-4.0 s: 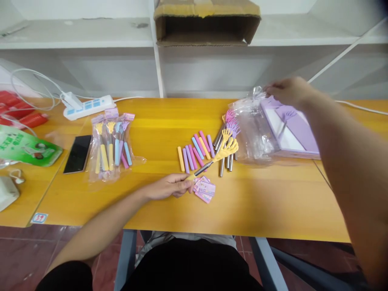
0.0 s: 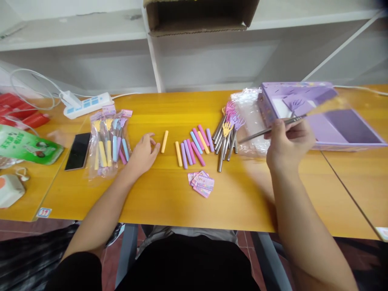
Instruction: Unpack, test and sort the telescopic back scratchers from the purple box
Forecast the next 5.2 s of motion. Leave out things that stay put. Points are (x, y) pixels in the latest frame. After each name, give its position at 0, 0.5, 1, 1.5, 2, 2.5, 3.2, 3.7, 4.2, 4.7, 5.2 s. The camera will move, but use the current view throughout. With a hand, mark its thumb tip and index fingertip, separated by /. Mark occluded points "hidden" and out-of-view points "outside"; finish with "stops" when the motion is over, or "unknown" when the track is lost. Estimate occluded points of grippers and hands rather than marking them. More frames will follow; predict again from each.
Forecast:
yellow-claw metal back scratcher: (288, 123) (238, 142) stops
yellow-claw metal back scratcher: hidden hidden hidden (135, 135) (177, 171) (178, 176) (171, 162) (182, 172) (209, 169) (206, 169) (201, 161)
yellow handle grip: hidden hidden hidden hidden hidden hidden hidden (152, 194) (180, 178) (181, 176) (180, 170)
clear plastic sleeve: hidden hidden hidden (136, 134) (181, 168) (184, 172) (177, 157) (185, 171) (219, 164) (286, 122) (260, 121)
pink label card: hidden hidden hidden (149, 116) (200, 156) (200, 162) (206, 179) (203, 182) stops
left hand: (158, 144)/(155, 136) (142, 138)/(140, 134) (121, 136)/(110, 128) (133, 139)/(133, 129) (188, 182)/(182, 166) (190, 182)/(194, 157) (181, 168)/(179, 150) (187, 180)/(189, 161) (186, 188)/(185, 183) (192, 183)/(186, 186) (188, 174)/(182, 180)
right hand: (274, 121)/(281, 132) (235, 142)/(240, 143) (235, 140)/(239, 144) (232, 140)/(234, 144) (196, 164)/(197, 151) (207, 158)/(203, 157) (203, 170)/(206, 171) (213, 158)/(215, 161) (272, 138)/(257, 141) (315, 78)/(306, 81) (254, 105)/(268, 101)

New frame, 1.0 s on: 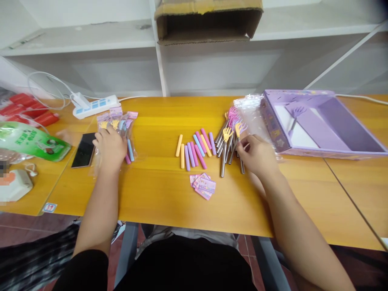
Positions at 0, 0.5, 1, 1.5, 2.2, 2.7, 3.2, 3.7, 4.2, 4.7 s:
yellow-claw metal back scratcher: hidden (140, 136) (179, 171) (181, 176) (175, 162) (185, 172) (212, 171) (208, 170) (203, 162) (204, 164)
yellow handle grip: hidden hidden hidden hidden hidden (155, 193) (183, 179) (183, 177) (182, 171) (183, 172)
clear plastic sleeve: hidden (142, 134) (186, 167) (188, 171) (182, 157) (189, 169) (222, 164) (288, 128) (263, 126) (259, 129)
pink label card: hidden (154, 117) (203, 158) (202, 163) (208, 180) (205, 184) stops
left hand: (126, 136)/(117, 128) (138, 139)/(138, 130) (190, 183)/(185, 167) (192, 183)/(197, 159) (184, 169)/(182, 151) (189, 181)/(192, 162) (188, 188)/(187, 184) (194, 183)/(188, 187) (190, 175)/(184, 181) (191, 175)/(182, 181)
right hand: (238, 144)/(242, 148) (234, 144)/(236, 147) (199, 166)/(200, 153) (209, 160)/(205, 158) (205, 172)/(208, 173) (215, 159)/(217, 163) (273, 142)/(259, 144) (315, 87)/(307, 89) (257, 110)/(270, 107) (265, 117)/(260, 114)

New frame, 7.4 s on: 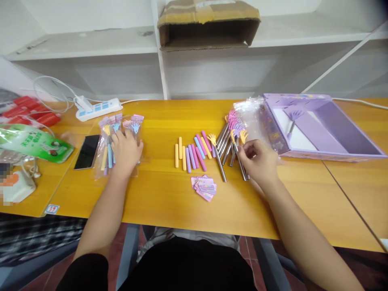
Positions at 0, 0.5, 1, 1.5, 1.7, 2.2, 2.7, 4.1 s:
blue-claw metal back scratcher: (136, 133) (149, 135) (184, 175) (186, 183) (182, 175) (202, 179) (207, 180) (211, 195)
blue handle grip: (143, 159) (149, 164) (159, 199) (155, 198) (154, 193) (174, 200) (188, 188) hidden
clear plastic sleeve: (136, 139) (149, 144) (179, 181) (183, 183) (181, 176) (206, 171) (274, 145) (263, 132)
pink label card: (138, 119) (149, 108) (206, 156) (216, 165) (231, 151) (207, 188) stops
left hand: (141, 142)/(132, 134) (150, 146)/(142, 120) (185, 188)/(198, 158) (185, 195)/(203, 166) (182, 186)/(196, 159) (195, 198)/(197, 199) (196, 200)/(200, 196) (193, 185)/(189, 187)
right hand: (240, 148)/(244, 151) (238, 149)/(241, 153) (211, 171)/(198, 159) (218, 162)/(219, 166) (232, 151)/(232, 157) (236, 153)/(235, 168) (283, 140)/(269, 148) (188, 188)/(194, 199)

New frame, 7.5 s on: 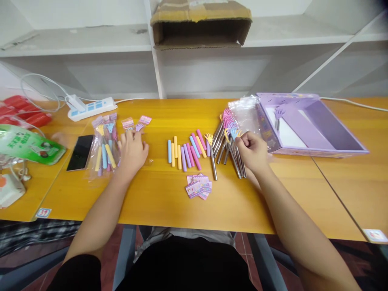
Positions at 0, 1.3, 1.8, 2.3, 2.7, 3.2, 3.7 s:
purple-claw metal back scratcher: (137, 130) (179, 170) (175, 166) (177, 166) (177, 167) (178, 170) (182, 177)
clear plastic sleeve: (136, 133) (171, 177) (170, 173) (171, 172) (171, 173) (171, 175) (176, 180)
pink label card: (145, 120) (198, 155) (193, 147) (196, 150) (195, 149) (196, 153) (203, 164)
left hand: (144, 143)/(144, 135) (188, 181)/(195, 158) (182, 171)/(183, 147) (184, 176)/(187, 148) (185, 174)/(186, 152) (184, 181)/(187, 152) (186, 189)/(195, 164)
right hand: (236, 138)/(248, 147) (203, 167)/(196, 150) (222, 234)/(223, 218) (217, 227)/(213, 217) (206, 212)/(180, 190) (199, 188)/(188, 158) (209, 160)/(208, 166)

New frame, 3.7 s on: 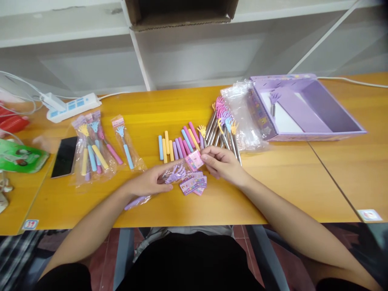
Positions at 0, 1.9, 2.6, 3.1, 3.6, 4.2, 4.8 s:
purple-claw metal back scratcher: (170, 178) (181, 157) (189, 155) (210, 197) (214, 209) (217, 206) (271, 261)
purple handle grip: (135, 203) (158, 190) (167, 173) hidden hidden hidden (152, 168)
clear plastic sleeve: (164, 181) (249, 119) (244, 119) (249, 118) stops
pink label card: (195, 160) (185, 187) stops
left hand: (178, 188)/(187, 161) (176, 173)/(183, 171) (177, 172)/(184, 168) (185, 186)/(178, 188) (182, 173)/(174, 183) (179, 173)/(172, 184) (147, 162)/(144, 172)
right hand: (200, 156)/(200, 161) (244, 106)/(255, 107) (240, 124)/(247, 107) (181, 187)/(189, 200) (190, 192)/(201, 206) (180, 185)/(193, 203) (243, 237)/(256, 253)

